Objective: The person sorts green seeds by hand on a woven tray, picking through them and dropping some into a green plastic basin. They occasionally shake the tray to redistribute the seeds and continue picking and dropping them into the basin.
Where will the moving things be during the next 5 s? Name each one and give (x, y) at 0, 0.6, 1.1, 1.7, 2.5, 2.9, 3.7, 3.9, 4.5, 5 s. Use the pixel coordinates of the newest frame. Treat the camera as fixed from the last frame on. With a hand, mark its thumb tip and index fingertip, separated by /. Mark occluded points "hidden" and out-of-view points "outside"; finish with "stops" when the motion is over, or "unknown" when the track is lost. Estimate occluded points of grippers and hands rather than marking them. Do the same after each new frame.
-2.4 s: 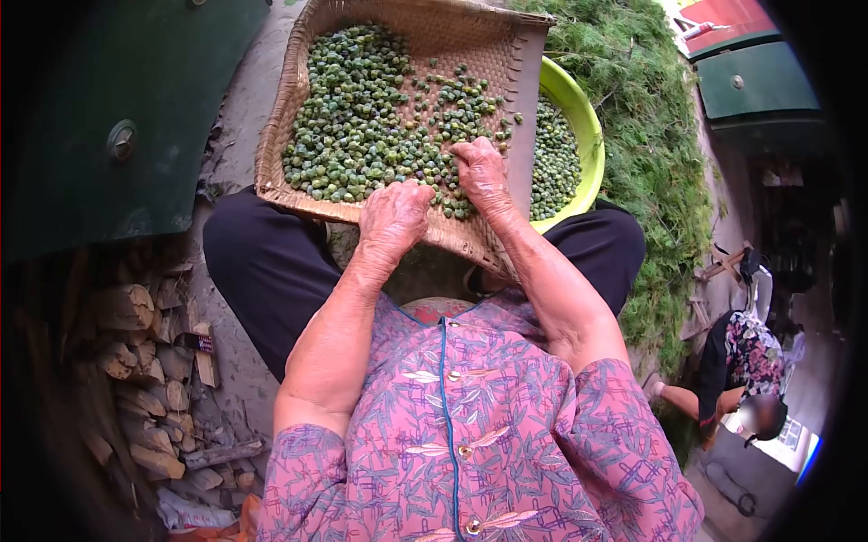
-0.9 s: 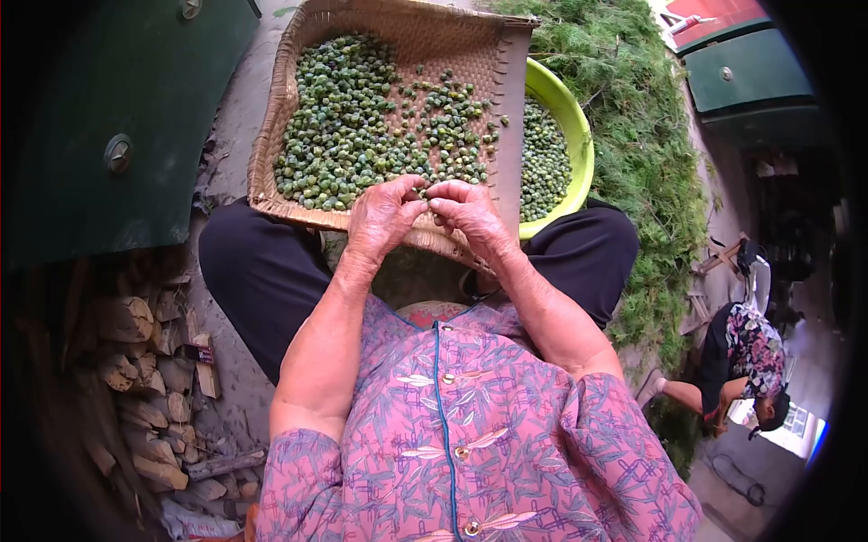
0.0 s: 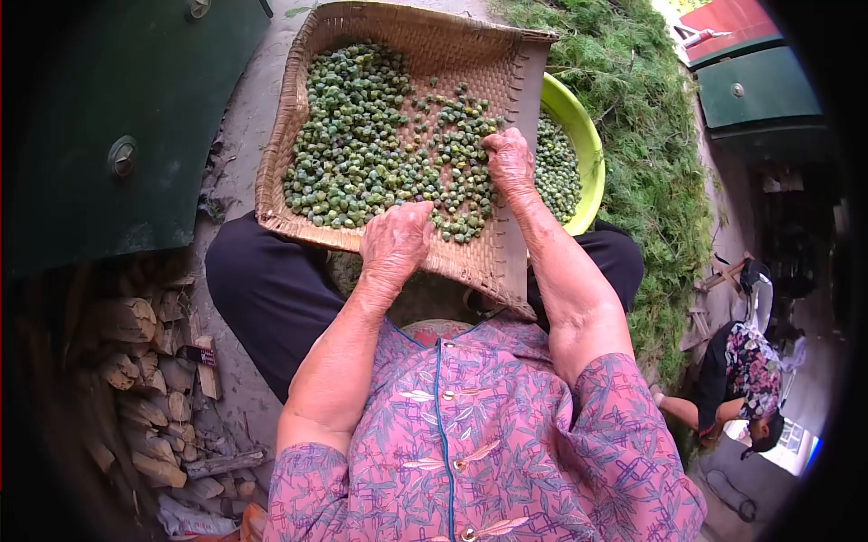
right hand: (490, 150)/(482, 145) (487, 191)/(483, 189) (455, 291)/(449, 284) (486, 190)/(482, 188) (482, 186)/(476, 181) (484, 183)/(483, 180) (449, 260)/(447, 258) (445, 314)/(435, 311) (488, 231)/(488, 224) (467, 225)/(466, 218)

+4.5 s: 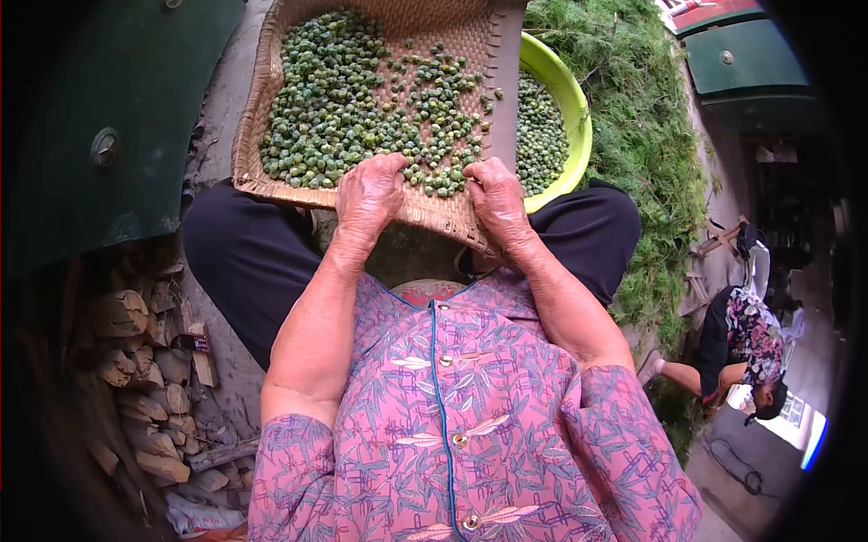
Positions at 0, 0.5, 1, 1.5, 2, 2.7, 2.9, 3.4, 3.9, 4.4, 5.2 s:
left hand: (394, 171)/(402, 163) (402, 171)/(402, 165) (397, 166)/(400, 157) (389, 150)/(395, 139) (278, 53)/(286, 43) (325, 17)/(332, 12) (334, 14)/(341, 10) (315, 9)/(322, 5) (318, 8)/(325, 5) stops
right hand: (472, 183)/(470, 175) (449, 178)/(447, 170) (452, 181)/(447, 178) (429, 166)/(428, 166) (447, 172)/(449, 174) (441, 129)/(437, 106) (425, 131)/(425, 100) (447, 86)/(448, 76) (458, 79)/(461, 75) (450, 79)/(444, 76) (446, 83)/(450, 82)

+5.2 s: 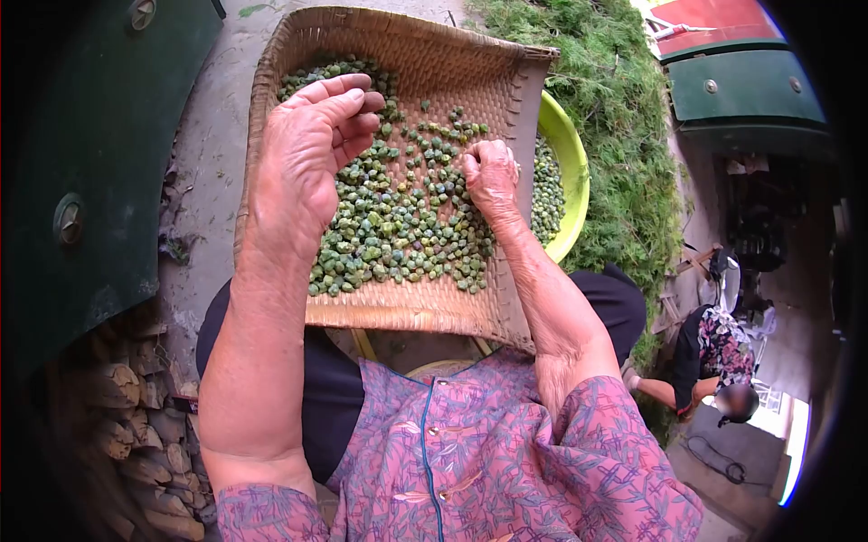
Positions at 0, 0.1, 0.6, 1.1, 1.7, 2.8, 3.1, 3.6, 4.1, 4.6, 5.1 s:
left hand: (358, 91)/(364, 79) (355, 89)/(361, 78) (356, 91)/(361, 79) (357, 88)/(364, 77) (477, 214)/(468, 201) (455, 202)/(463, 185) (456, 192)/(461, 177) (477, 232)/(474, 225) (468, 224)/(480, 198) (413, 125)/(415, 108) (373, 92)/(374, 79)
right hand: (466, 161)/(472, 159) (464, 183)/(467, 183) (445, 254)/(442, 245) (465, 139)/(465, 132) (469, 205)/(465, 199) (493, 175)/(497, 169) (491, 168)/(491, 168) (482, 233)/(476, 238) (431, 361)/(425, 357) (424, 343)/(420, 335) (441, 179)/(432, 166)

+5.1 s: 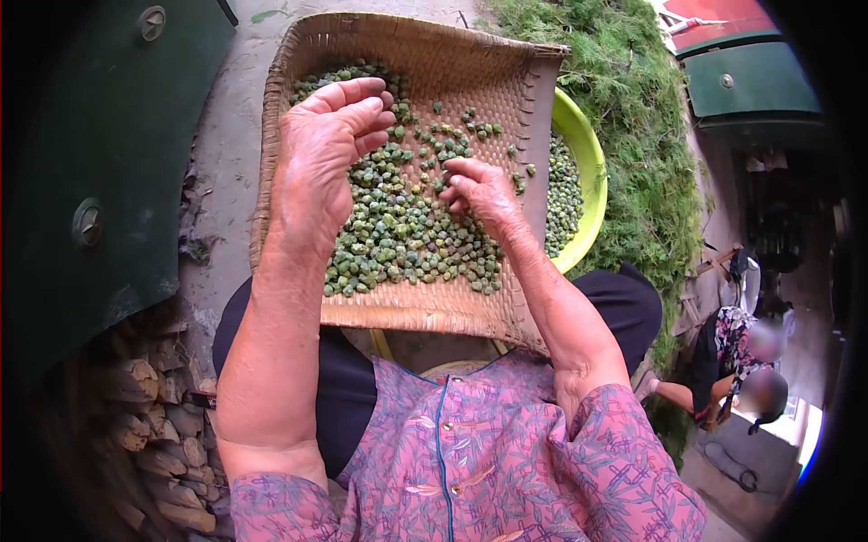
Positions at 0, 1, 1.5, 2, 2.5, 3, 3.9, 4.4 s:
right hand: (454, 180)/(446, 168) (445, 140)/(445, 131) (424, 133)/(427, 125) (464, 146)/(469, 130) (451, 180)/(453, 166) (445, 147)/(450, 131) (454, 151)/(451, 142) (460, 174)/(459, 166)

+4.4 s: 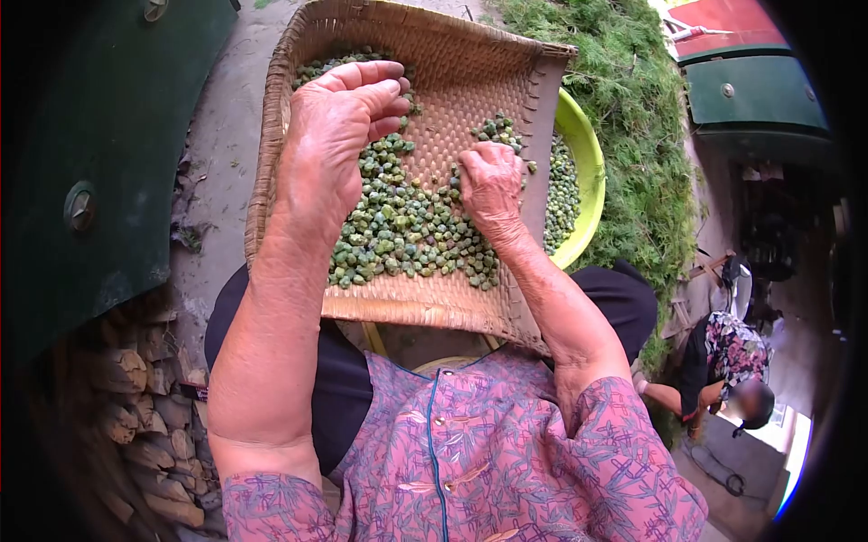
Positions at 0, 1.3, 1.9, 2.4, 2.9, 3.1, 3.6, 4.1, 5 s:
left hand: (395, 81)/(396, 70) (402, 123)/(403, 108) (425, 240)/(420, 222) (449, 258)/(441, 227) (487, 236)/(491, 205) (503, 237)/(508, 207) (425, 219)/(431, 205) (439, 227)/(438, 226) (427, 225)/(428, 222)
right hand: (462, 168)/(462, 159) (487, 234)/(480, 213) (543, 211)/(539, 201) (599, 167)/(595, 153) (614, 161)/(609, 147) (613, 160)/(606, 145) (613, 160)/(605, 146) (614, 161)/(609, 147) (616, 165)/(612, 150)

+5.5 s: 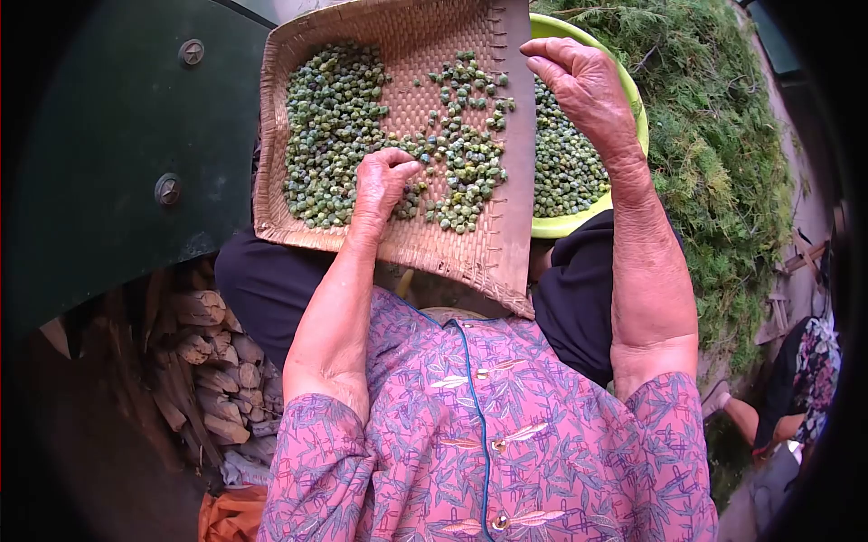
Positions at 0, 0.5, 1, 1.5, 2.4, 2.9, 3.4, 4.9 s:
left hand: (408, 165)/(404, 158) (402, 172)/(397, 167) (399, 169)/(393, 171) (397, 183)/(397, 187) (402, 178)/(399, 163) (404, 184)/(401, 168) (407, 175)/(398, 155) (438, 133)/(442, 132)

